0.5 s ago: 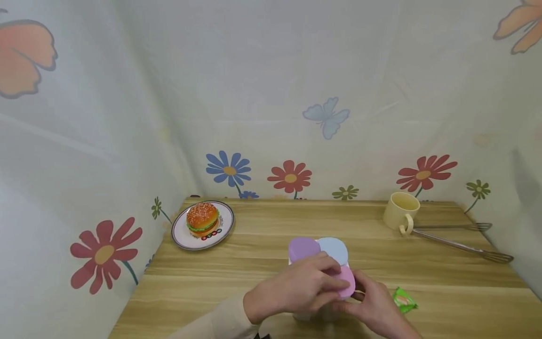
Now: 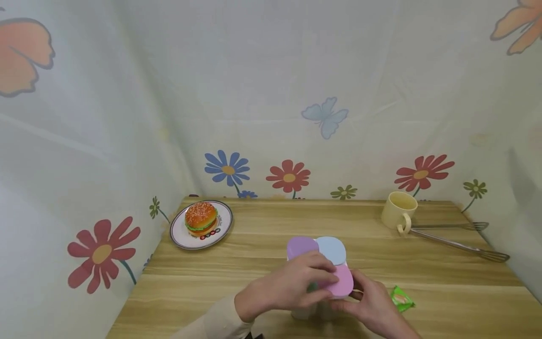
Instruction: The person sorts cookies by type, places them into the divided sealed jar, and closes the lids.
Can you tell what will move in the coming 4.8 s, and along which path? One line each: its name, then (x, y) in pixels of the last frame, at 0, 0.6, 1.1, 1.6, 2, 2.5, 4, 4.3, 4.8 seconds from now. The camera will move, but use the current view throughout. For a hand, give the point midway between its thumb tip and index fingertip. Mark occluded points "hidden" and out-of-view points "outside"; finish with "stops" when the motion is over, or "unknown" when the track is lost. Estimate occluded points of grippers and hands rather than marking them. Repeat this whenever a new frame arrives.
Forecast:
left hand: (327, 285) (298, 260) (277, 249) (280, 256) (286, 258) (290, 258) (292, 262) (291, 266) (289, 270)

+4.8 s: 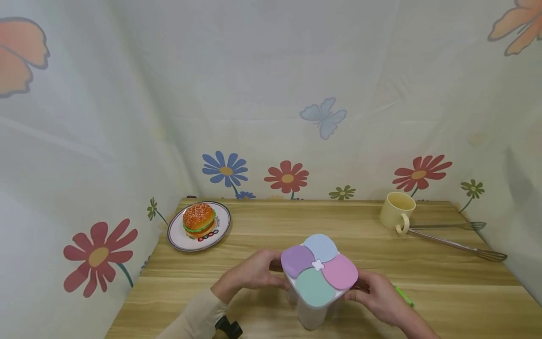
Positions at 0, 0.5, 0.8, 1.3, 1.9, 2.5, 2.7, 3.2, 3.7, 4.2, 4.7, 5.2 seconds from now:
left hand: (288, 272) (287, 276) (287, 279) (289, 283) (290, 288) (291, 290) (291, 292) (291, 297) (294, 297) (295, 297) (294, 297) (287, 282)
right hand: (333, 282) (333, 280) (334, 279) (333, 274) (333, 271) (332, 268) (332, 267) (331, 263) (330, 261) (331, 259) (333, 261) (338, 267)

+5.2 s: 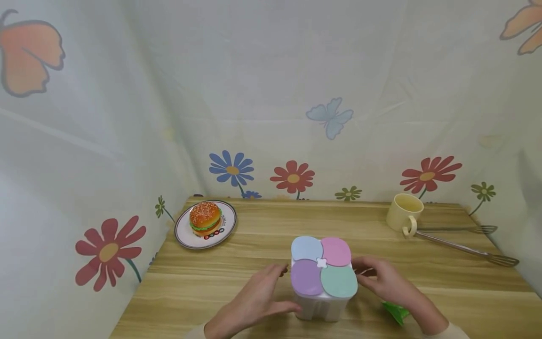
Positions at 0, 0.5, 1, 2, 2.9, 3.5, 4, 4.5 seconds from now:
green cookie packet: (395, 312) (395, 312) (395, 312) (395, 312) (399, 308) (398, 308) (396, 307) (390, 300)
left hand: (291, 281) (289, 272) (297, 277) (323, 287) (332, 287) stops
right hand: (343, 268) (354, 270) (363, 277) (378, 288) (389, 295) (389, 294) (388, 294) (385, 291)

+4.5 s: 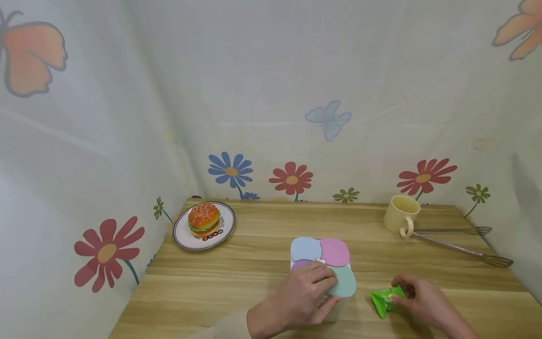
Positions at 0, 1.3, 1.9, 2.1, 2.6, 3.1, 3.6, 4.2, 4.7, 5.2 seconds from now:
green cookie packet: (388, 299) (383, 279) (384, 276) (385, 273) (383, 269) (379, 268) (372, 267) (363, 268) (358, 268) (355, 267)
left hand: (331, 288) (331, 280) (331, 277) (331, 275) (330, 272) (329, 271) stops
right hand: (382, 291) (379, 272) (382, 267) (382, 266) (382, 260) (381, 262) (376, 260) (367, 263) (361, 263) (359, 262)

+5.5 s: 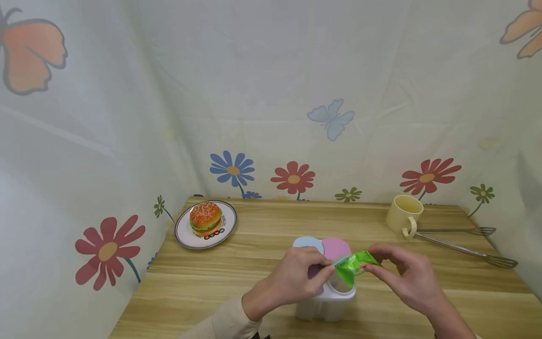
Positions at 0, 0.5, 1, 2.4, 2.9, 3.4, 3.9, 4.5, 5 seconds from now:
green cookie packet: (355, 266) (349, 272) (346, 274) (339, 280) (340, 281) (338, 279) (338, 281) hidden hidden
right hand: (359, 261) (352, 266) (346, 269) (337, 279) (334, 282) (339, 282) (337, 286) (338, 290) (341, 285)

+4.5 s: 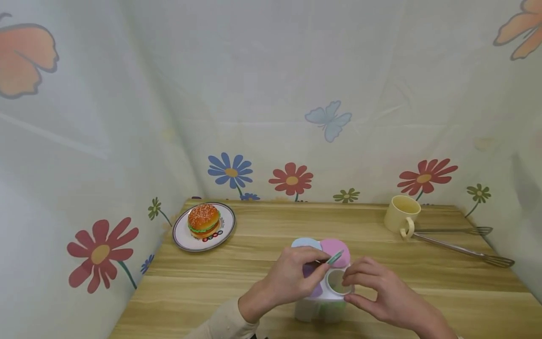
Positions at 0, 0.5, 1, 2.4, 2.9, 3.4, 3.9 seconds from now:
left hand: (325, 262) (326, 263) (329, 270) (333, 286) stops
right hand: (336, 291) (339, 286) (344, 282) (332, 290) stops

